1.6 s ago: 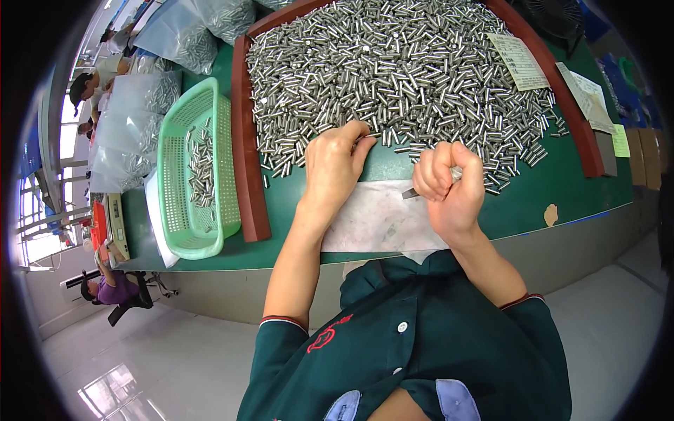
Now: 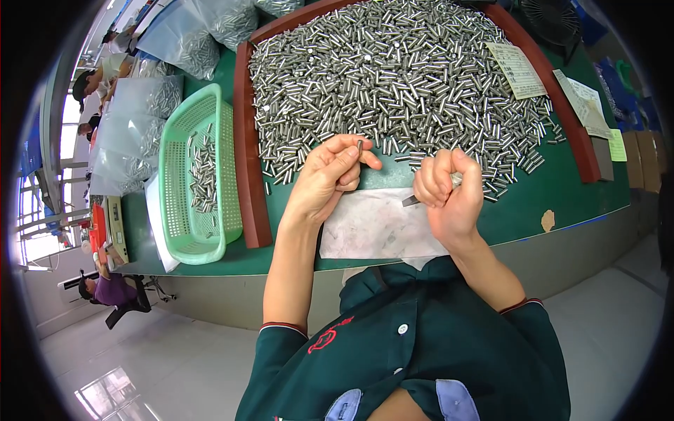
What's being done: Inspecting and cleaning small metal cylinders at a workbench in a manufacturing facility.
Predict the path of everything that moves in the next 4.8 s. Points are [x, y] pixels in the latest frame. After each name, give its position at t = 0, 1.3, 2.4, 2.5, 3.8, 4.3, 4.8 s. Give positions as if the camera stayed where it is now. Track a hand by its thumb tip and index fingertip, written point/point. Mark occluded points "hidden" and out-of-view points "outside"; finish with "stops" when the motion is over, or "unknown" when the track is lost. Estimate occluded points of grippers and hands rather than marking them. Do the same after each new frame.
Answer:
handful of small metal cylinders: [359, 145] [391, 199] [356, 175] [347, 181] [358, 158] [347, 165] [335, 168]
left hand: [354, 148]/[367, 144] [384, 202]/[379, 201] [347, 172]/[361, 166] [338, 163]/[358, 162] [350, 152]/[364, 151] [343, 146]/[365, 147] [334, 139]/[345, 162]

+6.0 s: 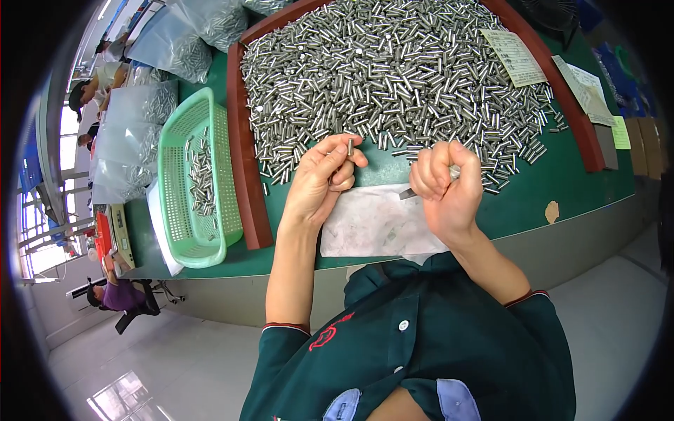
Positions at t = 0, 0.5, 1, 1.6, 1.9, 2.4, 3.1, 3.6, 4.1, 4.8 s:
handful of small metal cylinders: [350, 148] [338, 151] [328, 154] [335, 144] [341, 141] [323, 161] [345, 138] [346, 145] [336, 155] hidden
left hand: [341, 145]/[356, 140] [331, 135]/[336, 150] [343, 144]/[345, 146] [323, 141]/[327, 144] [329, 142]/[330, 146] [311, 128]/[330, 145] [340, 145]/[341, 143] [338, 148]/[347, 140] [325, 140]/[345, 141] [212, 169]/[198, 163]

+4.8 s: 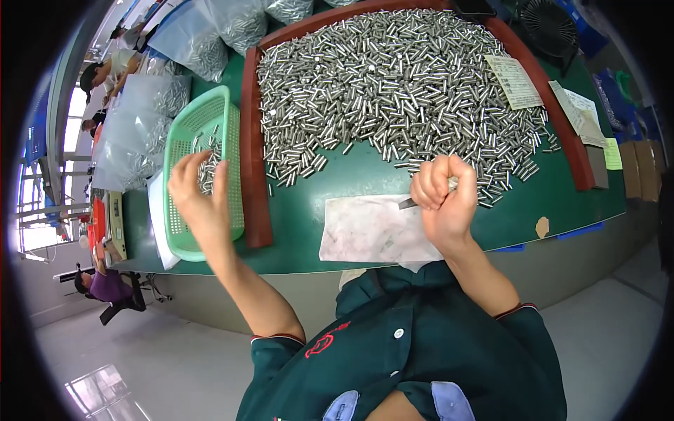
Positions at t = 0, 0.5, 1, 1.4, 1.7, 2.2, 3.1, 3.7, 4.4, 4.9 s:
small metal cylinder: [348, 148] [354, 149] [353, 156] [394, 207] [398, 208] [398, 207] [398, 206] [361, 178] hidden hidden
left hand: [223, 163]/[210, 156] [348, 155]/[345, 152] [350, 158]/[356, 150] [385, 209]/[384, 202] [387, 214]/[387, 209] unknown
right hand: [448, 158]/[443, 191] [453, 156]/[446, 192] [452, 158]/[446, 193] [453, 155]/[447, 191] [460, 160]/[453, 197] [461, 160]/[454, 197] [438, 171]/[431, 208] [449, 163]/[443, 198] stops

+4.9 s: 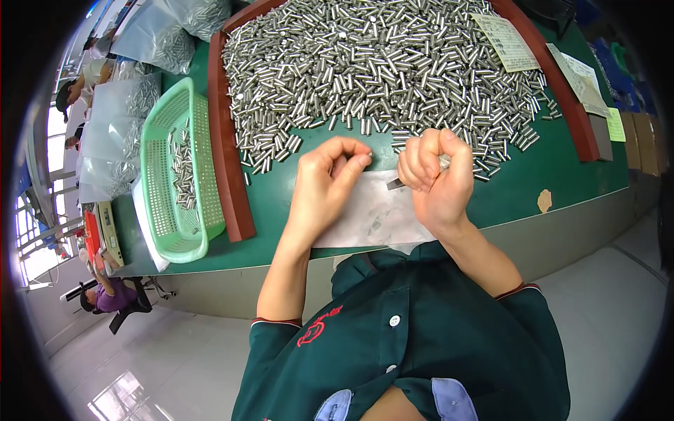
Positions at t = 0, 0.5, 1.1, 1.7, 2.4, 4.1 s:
small metal cylinder: [369, 155] [384, 184] [385, 185] [386, 183] [329, 142] hidden
left hand: [362, 155]/[364, 151] [374, 190]/[372, 185] [375, 191]/[372, 188] [375, 189]/[371, 186] [357, 130]/[355, 143] [323, 118]/[329, 134]
right hand: [438, 132]/[433, 174] [448, 133]/[442, 176] [452, 133]/[444, 175] [439, 138]/[426, 181] [447, 132]/[439, 174] unknown

